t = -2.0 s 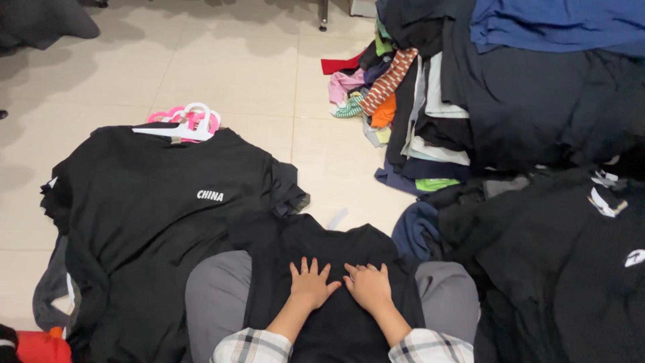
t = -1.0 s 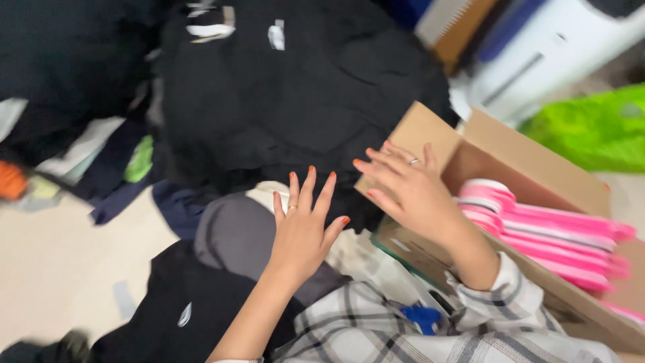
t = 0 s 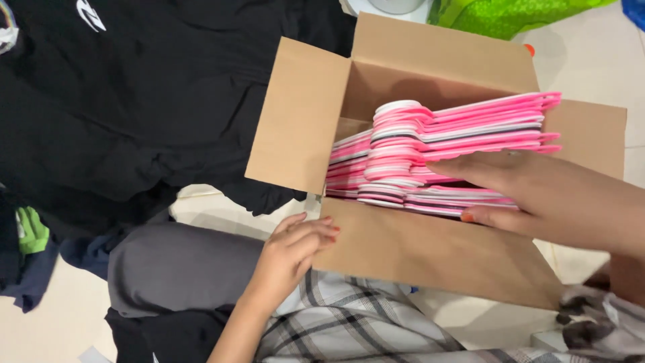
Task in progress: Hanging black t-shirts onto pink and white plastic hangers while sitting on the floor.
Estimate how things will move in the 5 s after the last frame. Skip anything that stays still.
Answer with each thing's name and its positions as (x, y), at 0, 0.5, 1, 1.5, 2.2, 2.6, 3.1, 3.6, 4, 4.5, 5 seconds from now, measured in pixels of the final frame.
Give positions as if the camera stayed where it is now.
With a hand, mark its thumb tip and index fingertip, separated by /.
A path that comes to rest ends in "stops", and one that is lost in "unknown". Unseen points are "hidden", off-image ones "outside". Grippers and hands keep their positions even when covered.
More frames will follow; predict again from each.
black t-shirt with round white logo: (161, 341) (161, 341) (161, 341) (161, 341) (161, 341) (161, 341) (161, 341) outside outside outside outside
white plastic hanger: (411, 108) (411, 108) (415, 120) (463, 105) (382, 97) (93, 223) outside outside outside outside outside
cardboard box of hangers: (433, 166) (421, 169) (425, 174) (433, 177) (368, 182) (368, 182) (368, 182) hidden hidden hidden hidden
left hand: (321, 253)/(330, 247) (321, 264)/(326, 265) (351, 245)/(356, 230) (353, 243)/(360, 219) (259, 226)/(205, 173) (68, 361)/(61, 349) outside outside outside outside outside
right hand: (472, 213)/(441, 172) (417, 107)/(406, 98) (408, 119)/(403, 122) (432, 93)/(422, 93) outside outside outside outside outside outside outside

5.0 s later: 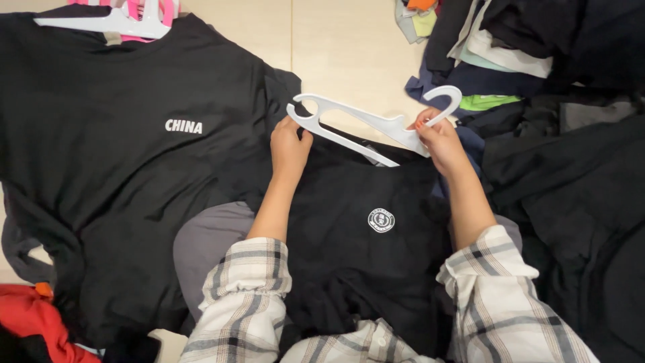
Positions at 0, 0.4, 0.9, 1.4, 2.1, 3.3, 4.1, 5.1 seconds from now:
black t-shirt with round white logo: (358, 247) (358, 244) (359, 254) (355, 258) (351, 247) (175, 223) (155, 174) (139, 188)
white plastic hanger: (393, 133) (399, 145) (391, 167) (397, 167) (372, 160) (34, 89) (141, 20) (138, 67)
left hand: (307, 131)/(308, 123) (296, 128)/(301, 119) (294, 129)/(299, 114) (313, 141)/(315, 128) (274, 155)/(254, 129) (205, 270)/(214, 255) (60, 260)/(57, 263) (157, 310)/(158, 296)
right hand: (415, 122)/(419, 123) (424, 144)/(425, 142) (416, 169)/(418, 168) (416, 162)/(418, 160) (429, 172)/(430, 160) (164, 104)/(169, 110) (215, 29)/(221, 24) (260, 136)/(277, 118)

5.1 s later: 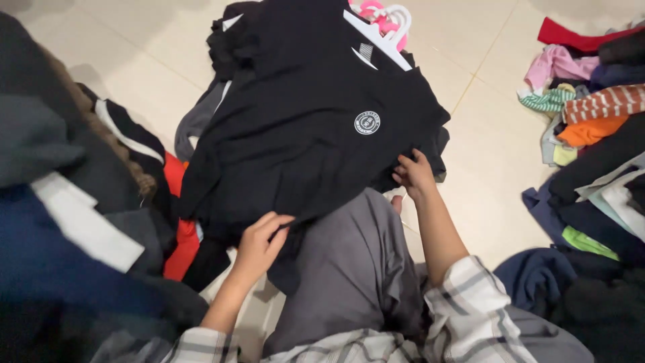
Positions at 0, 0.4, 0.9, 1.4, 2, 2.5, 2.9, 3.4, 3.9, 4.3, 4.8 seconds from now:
black t-shirt with round white logo: (307, 136) (291, 164) (301, 151) (311, 153) (292, 142) (298, 144) (297, 144) (296, 142) (299, 137) (299, 128) (299, 128)
left hand: (287, 231)/(296, 222) (292, 262)/(300, 249) (299, 284)/(306, 272) (257, 205)/(236, 190) (245, 207)/(220, 188) (241, 214)/(221, 191) (244, 214)/(223, 189) (244, 212)/(223, 187) (247, 211)/(225, 187) (244, 207)/(224, 184) (240, 197)/(221, 172)
right hand: (402, 154)/(418, 149) (449, 168)/(452, 158) (397, 174)/(416, 165) (413, 157)/(434, 156) (353, 168)/(362, 144) (430, 149)/(445, 139) (438, 138)/(436, 137) (436, 144)/(436, 151) (451, 124)/(454, 128) (373, 155)/(385, 119) (345, 158)/(360, 129)

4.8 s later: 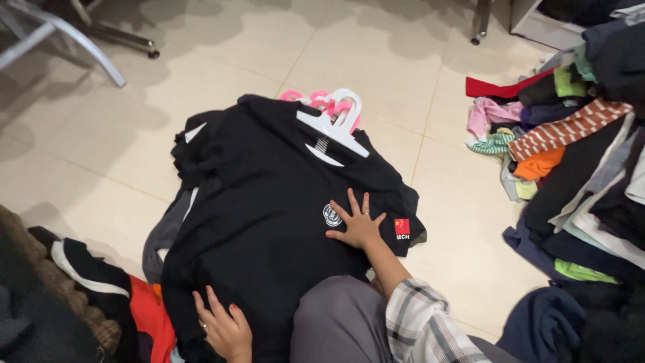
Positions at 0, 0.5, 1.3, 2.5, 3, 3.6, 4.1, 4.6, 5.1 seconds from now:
black t-shirt with white swoosh logo: hidden outside outside outside outside (456, 357) (416, 343) (408, 346) (415, 350)
left hand: (231, 308)/(207, 288) (222, 278)/(201, 264) outside outside (520, 254)/(540, 256) (391, 195)/(401, 197) (394, 222)/(362, 202) (421, 327)/(418, 292) (445, 348)/(433, 320)
right hand: (327, 235)/(333, 202) (442, 259)/(461, 224) outside outside outside outside (435, 312)/(430, 297) (456, 339)/(476, 313) (459, 357)/(469, 345)

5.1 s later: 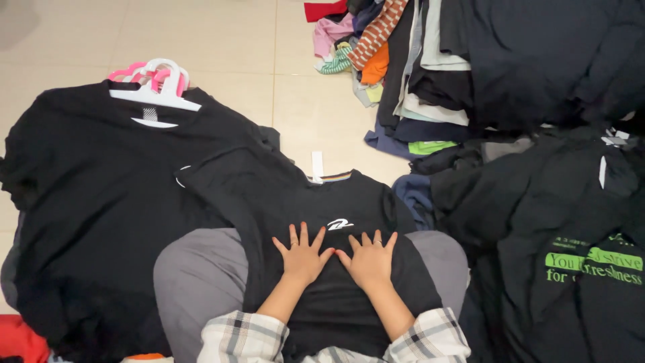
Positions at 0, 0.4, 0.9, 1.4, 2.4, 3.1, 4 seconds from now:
black t-shirt with white swoosh logo: (328, 262) (334, 264) (330, 272) (356, 265) stops
left hand: (330, 247)/(321, 230) (334, 252)/(331, 238) (355, 254)/(356, 229) outside outside outside outside
right hand: (340, 247)/(352, 236) (344, 243)/(356, 235) (367, 247)/(373, 236) outside outside outside unknown

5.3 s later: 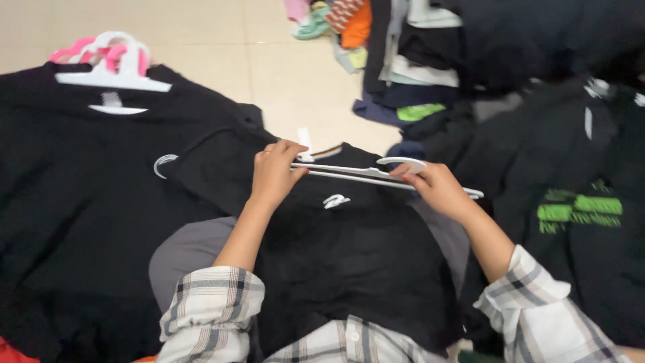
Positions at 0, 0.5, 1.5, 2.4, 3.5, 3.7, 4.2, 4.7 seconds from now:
black t-shirt with white swoosh logo: (338, 252) (324, 214) (324, 181) (322, 166) (315, 146) (314, 143) (319, 159) (325, 163)
white plastic hanger: (388, 177) (352, 77) (320, 58) (320, 61) (323, 96) (324, 89) (309, 86) (312, 91)
left hand: (303, 171)/(306, 153) (280, 138)/(273, 125) (261, 121)/(261, 111) (259, 96)/(262, 94) (248, 83)/(248, 78) (244, 83)/(242, 73) (260, 96)/(257, 92) (262, 98)/(257, 93)
right hand: (406, 177)/(397, 175) (379, 89)/(375, 90) (339, 62)/(336, 67) (344, 63)/(340, 69) (344, 85)/(339, 87) (344, 78)/(338, 80) (338, 92)/(336, 87) (355, 95)/(350, 92)

